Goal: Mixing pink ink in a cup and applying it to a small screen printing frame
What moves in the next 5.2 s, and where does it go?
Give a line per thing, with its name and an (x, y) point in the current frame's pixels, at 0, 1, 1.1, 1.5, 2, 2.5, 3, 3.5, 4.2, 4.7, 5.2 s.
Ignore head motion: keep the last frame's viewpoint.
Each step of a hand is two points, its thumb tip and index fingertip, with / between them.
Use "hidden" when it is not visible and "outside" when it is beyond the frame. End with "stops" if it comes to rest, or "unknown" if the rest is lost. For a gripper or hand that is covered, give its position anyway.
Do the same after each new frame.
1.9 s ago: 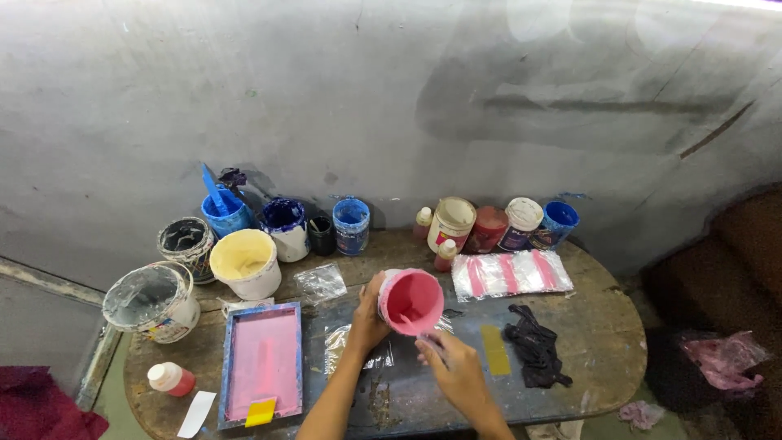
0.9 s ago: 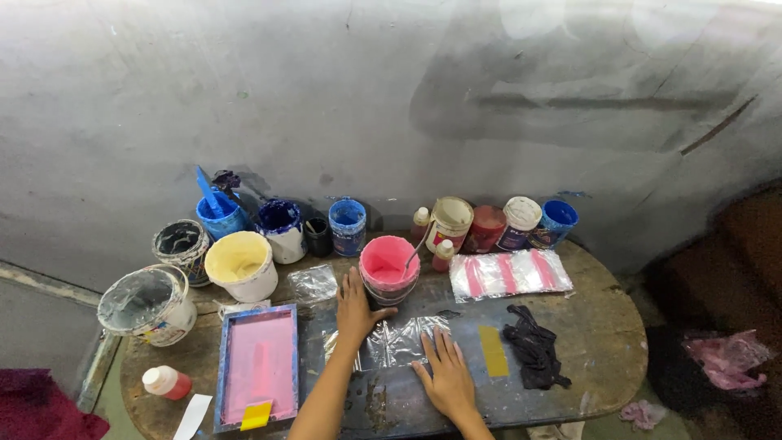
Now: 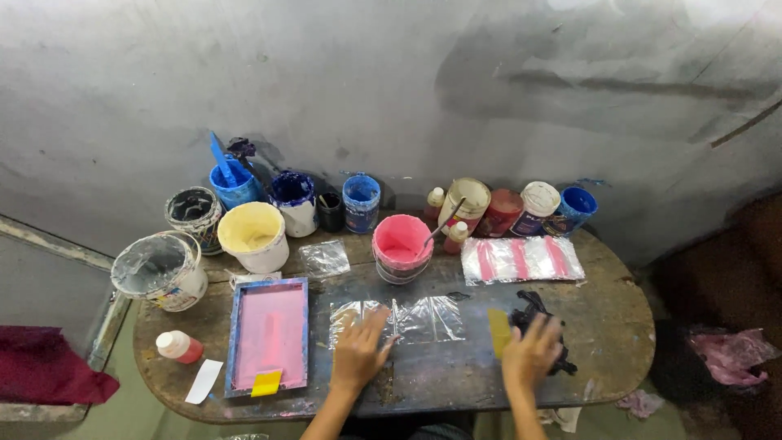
black rag: (538, 325) (467, 365) (467, 364) (463, 364) (471, 357) (457, 355) (445, 350) (436, 341) (510, 327) (510, 343) (510, 343)
left hand: (398, 338)/(387, 309) (450, 355)/(442, 367) (453, 352)/(443, 367) (445, 351)/(438, 363) (458, 354)/(438, 368) (451, 360)/(441, 314) (464, 384)/(435, 320) (441, 372)/(423, 313) (377, 337)/(366, 323) (363, 345)/(349, 320) (361, 346)/(342, 319)
right hand: (516, 330)/(543, 313) (460, 355)/(464, 354) (460, 353)/(460, 358) (471, 347)/(464, 344) (467, 348)/(461, 350) (446, 356)/(455, 366) (439, 341)/(439, 336) (432, 330)/(425, 340) (487, 327)/(521, 336) (419, 354)/(430, 323) (421, 349)/(443, 320)

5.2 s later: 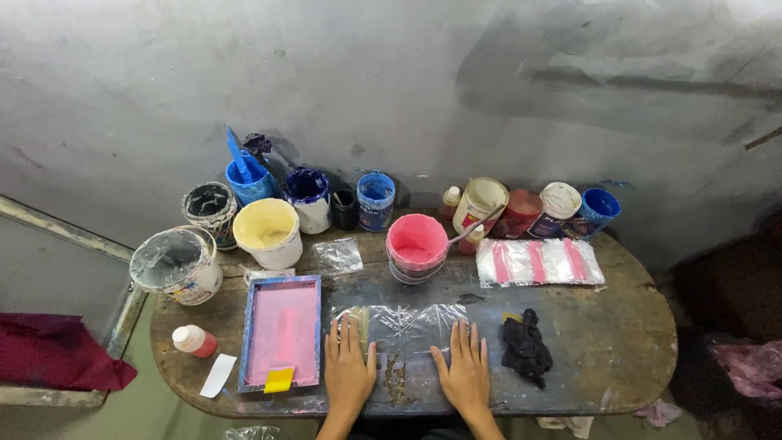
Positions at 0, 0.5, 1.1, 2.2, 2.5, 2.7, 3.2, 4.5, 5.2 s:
blue screen printing frame with pink mesh: (281, 332) (281, 332) (283, 333) (408, 331) (416, 305) (427, 316) (432, 327) stops
clear plastic sheet: (400, 328) (394, 328) (366, 351) (366, 351) (366, 351) (379, 339) (374, 337) (359, 332) (361, 331)
left hand: (373, 346)/(354, 318) (371, 345)/(355, 319) (282, 353)/(246, 341) (375, 361)/(368, 343) (388, 343)/(377, 317) (370, 344)/(365, 323) (354, 348)/(352, 329) (391, 341)/(387, 316) (353, 332)/(344, 308)
right hand: (433, 351)/(456, 322) (433, 351)/(455, 323) (364, 358)/(359, 346) (442, 368)/(443, 347) (452, 337)/(449, 326) (461, 349)/(463, 332) (464, 358)/(469, 342) stops

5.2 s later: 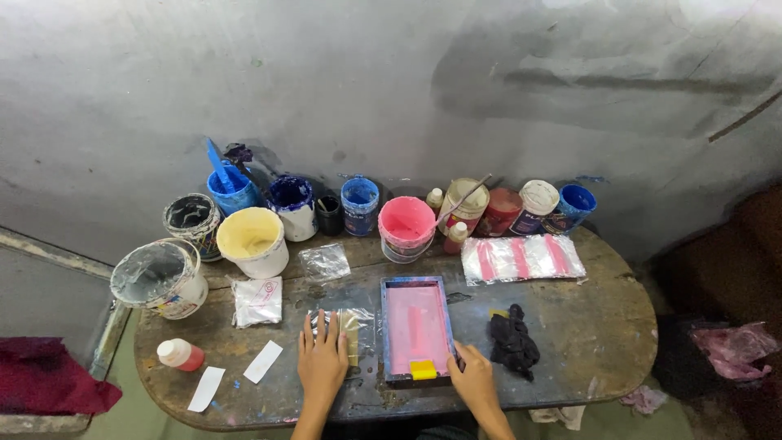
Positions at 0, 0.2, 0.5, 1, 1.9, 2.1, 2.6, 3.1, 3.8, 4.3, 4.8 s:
ink-coated stirring stick: (459, 203) (459, 203) (459, 203) (459, 203) (454, 207) (449, 223) (465, 240) (496, 257) (481, 324) (518, 303) (445, 230)
left hand: (343, 335)/(334, 312) (343, 335)/(331, 313) (355, 340)/(345, 312) (384, 354)/(378, 327) (383, 357)/(377, 330) (382, 355)/(377, 329) (382, 356)/(377, 328) (382, 356)/(378, 329) (384, 356)/(379, 329) (383, 356)/(379, 329) (406, 384)/(384, 331)
right hand: (449, 356)/(453, 341) (448, 356)/(452, 342) (446, 356)/(450, 340) (446, 356)/(450, 342) (451, 197)/(453, 212) (456, 208)/(453, 219) (497, 235)/(488, 232) (534, 258)/(523, 251) (516, 319)/(502, 320) (553, 301)/(532, 298) (442, 231)/(442, 232)

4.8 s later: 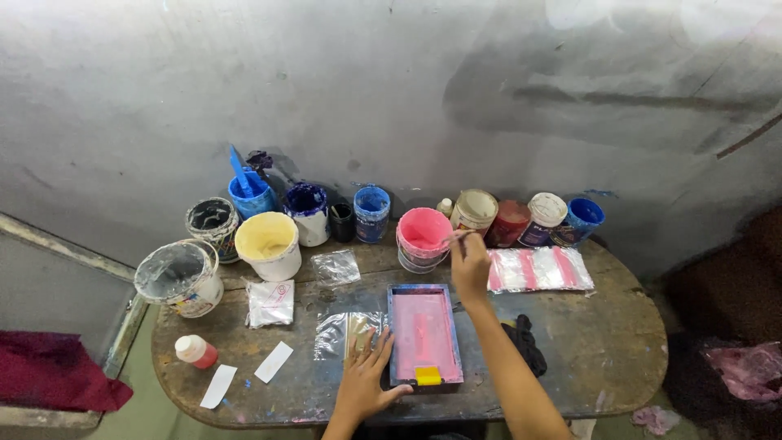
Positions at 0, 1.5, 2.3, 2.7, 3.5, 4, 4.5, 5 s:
small yellow squeegee: (428, 375) (426, 315) (421, 310) (419, 338) (422, 313) (418, 301) (420, 332) (424, 368)
right hand: (451, 237)/(452, 238) (424, 319)/(425, 316) (418, 313)/(419, 311) (418, 341)/(417, 339) (421, 315)/(422, 313) (414, 305)/(414, 304) (419, 338)/(418, 330) (424, 372)/(422, 364)

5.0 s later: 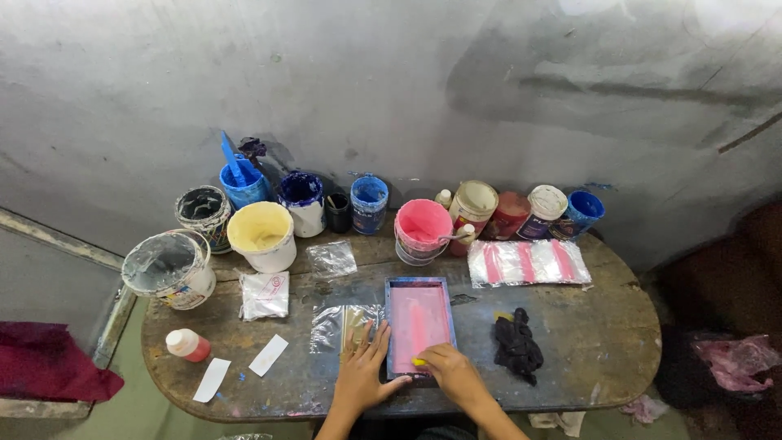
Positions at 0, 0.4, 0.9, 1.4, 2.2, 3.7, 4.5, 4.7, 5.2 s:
small yellow squeegee: (420, 362) (419, 297) (412, 292) (412, 316) (415, 356) (427, 314) (432, 349) (433, 309) (428, 297)
left hand: (411, 379)/(389, 327) (410, 380)/(388, 328) (410, 380)/(388, 328) (410, 379)/(389, 327) (411, 379)/(389, 329) (392, 301)/(388, 281) stops
right hand: (420, 366)/(418, 358) (420, 298)/(414, 300) (412, 297)/(409, 298) (414, 320)/(408, 322) (415, 361)/(413, 357) (427, 317)/(424, 317) (434, 349)/(430, 350) (431, 314)/(430, 310) (426, 299)/(424, 297)

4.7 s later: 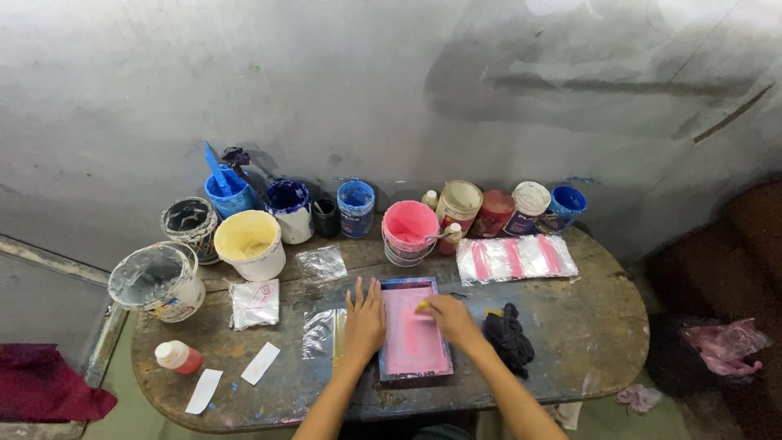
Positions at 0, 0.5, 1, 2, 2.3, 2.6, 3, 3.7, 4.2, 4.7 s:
small yellow squeegee: (424, 307) (419, 295) (423, 327) (425, 349) (422, 329) (412, 289) (410, 300) (415, 357) (402, 285) (399, 331)
left hand: (383, 304)/(379, 282) (383, 304)/(379, 282) (382, 303)/(378, 280) (410, 385)/(380, 315) stops
right hand: (422, 312)/(421, 308) (417, 298)/(415, 296) (422, 332)/(421, 329) (428, 353)/(424, 348) (423, 331)/(418, 333) (409, 295)/(409, 293) (409, 306)/(408, 302) (417, 361)/(412, 359) (406, 292)/(399, 291) (403, 335)/(397, 334)

